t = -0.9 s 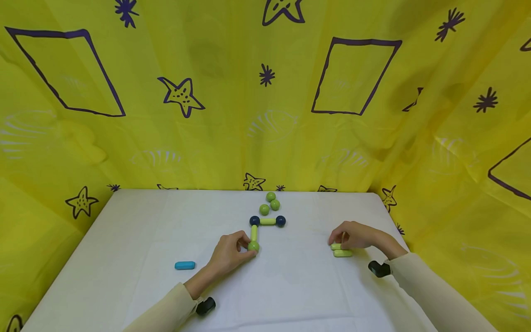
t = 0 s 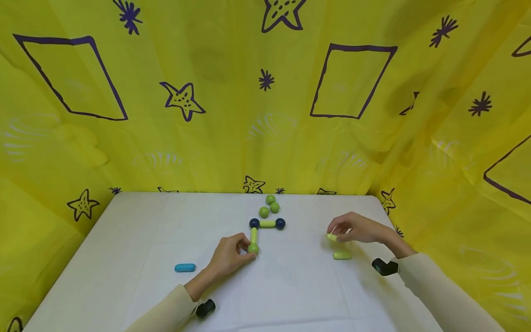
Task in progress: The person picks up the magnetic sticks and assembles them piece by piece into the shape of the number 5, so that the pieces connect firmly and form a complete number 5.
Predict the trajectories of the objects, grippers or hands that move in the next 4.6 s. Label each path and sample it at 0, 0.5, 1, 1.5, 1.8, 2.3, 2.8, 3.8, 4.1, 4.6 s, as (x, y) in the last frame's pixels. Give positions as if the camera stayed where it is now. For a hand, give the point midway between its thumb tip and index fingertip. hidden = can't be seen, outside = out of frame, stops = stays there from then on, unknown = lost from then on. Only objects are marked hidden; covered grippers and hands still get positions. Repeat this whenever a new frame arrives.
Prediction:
light green magnetic stick: (334, 238) (331, 237) (313, 239) (288, 243) (279, 248) (269, 250) stops
right hand: (337, 239) (335, 238) (317, 240) (292, 244) (283, 248) (272, 250) (269, 250) (272, 244) (277, 232) (281, 215)

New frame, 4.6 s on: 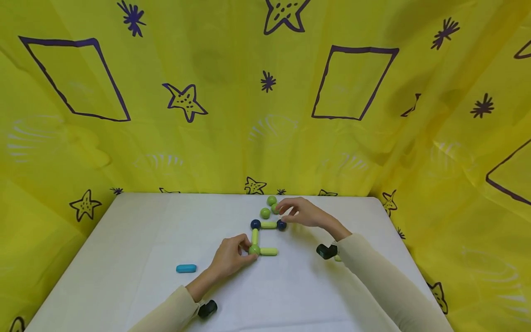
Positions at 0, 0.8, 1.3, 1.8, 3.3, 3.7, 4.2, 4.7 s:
green magnetic ball: (275, 209) (275, 209) (275, 209) (277, 209) (297, 233) (291, 244) (287, 247) (286, 247)
right hand: (282, 216) (281, 207) (280, 210) (280, 210) (302, 235) (296, 245) (290, 249) (290, 249)

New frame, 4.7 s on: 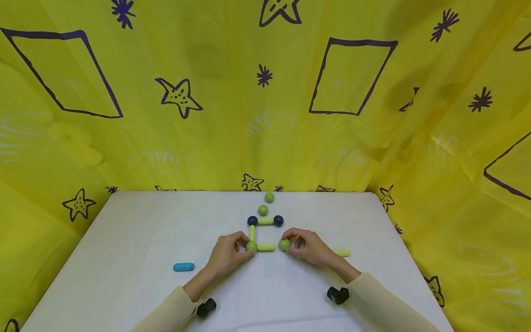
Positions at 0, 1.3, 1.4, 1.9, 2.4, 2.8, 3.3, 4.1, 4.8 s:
light green magnetic stick: (341, 253) (341, 253) (341, 253) (341, 253) (341, 253) (340, 253) (340, 253) (338, 251) (326, 256)
right hand: (288, 246) (284, 247) (286, 247) (309, 241) (333, 247) (340, 252) (341, 254) (340, 252) (326, 256)

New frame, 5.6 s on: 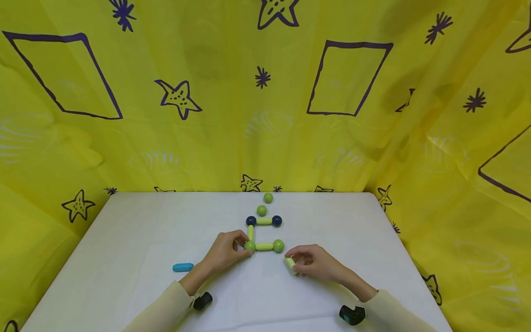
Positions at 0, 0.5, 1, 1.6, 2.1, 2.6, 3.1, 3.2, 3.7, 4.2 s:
light green magnetic stick: (291, 266) (283, 264) stops
right hand: (293, 265) (284, 263) (283, 261) (281, 261) (281, 261) (287, 257) (283, 232) (279, 226) (267, 213) (264, 210)

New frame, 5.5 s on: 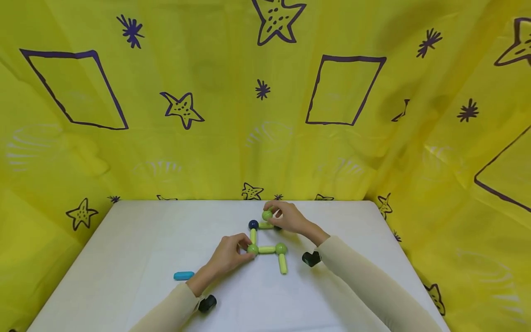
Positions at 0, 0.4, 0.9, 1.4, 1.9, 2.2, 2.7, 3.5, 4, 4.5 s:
light green magnetic stick: (266, 250) (267, 244) (267, 238) stops
green magnetic ball: (281, 249) (281, 242) (280, 236) stops
light green magnetic stick: (283, 264) (283, 257) (282, 250) stops
green magnetic ball: (267, 215) (279, 221) (292, 236) (287, 263) (287, 263) (288, 264) (289, 265) (289, 267) (289, 268) (284, 264)
green and navy magnetic stick-and-ball assembly: (253, 236) (254, 231) (255, 224) stops
left hand: (257, 252) (257, 245) (258, 239) (258, 238) (262, 230) (277, 232) (287, 248) stops
right hand: (270, 217) (281, 223) (295, 238) (291, 264) (291, 265) (292, 266) (294, 266) (295, 267) (294, 269) (290, 265)

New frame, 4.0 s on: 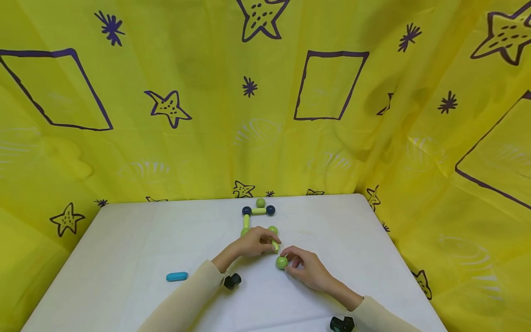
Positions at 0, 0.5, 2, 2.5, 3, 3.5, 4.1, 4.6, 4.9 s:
left hand: (281, 248) (281, 247) (272, 241) (239, 238) (209, 246) (191, 266) (184, 278) stops

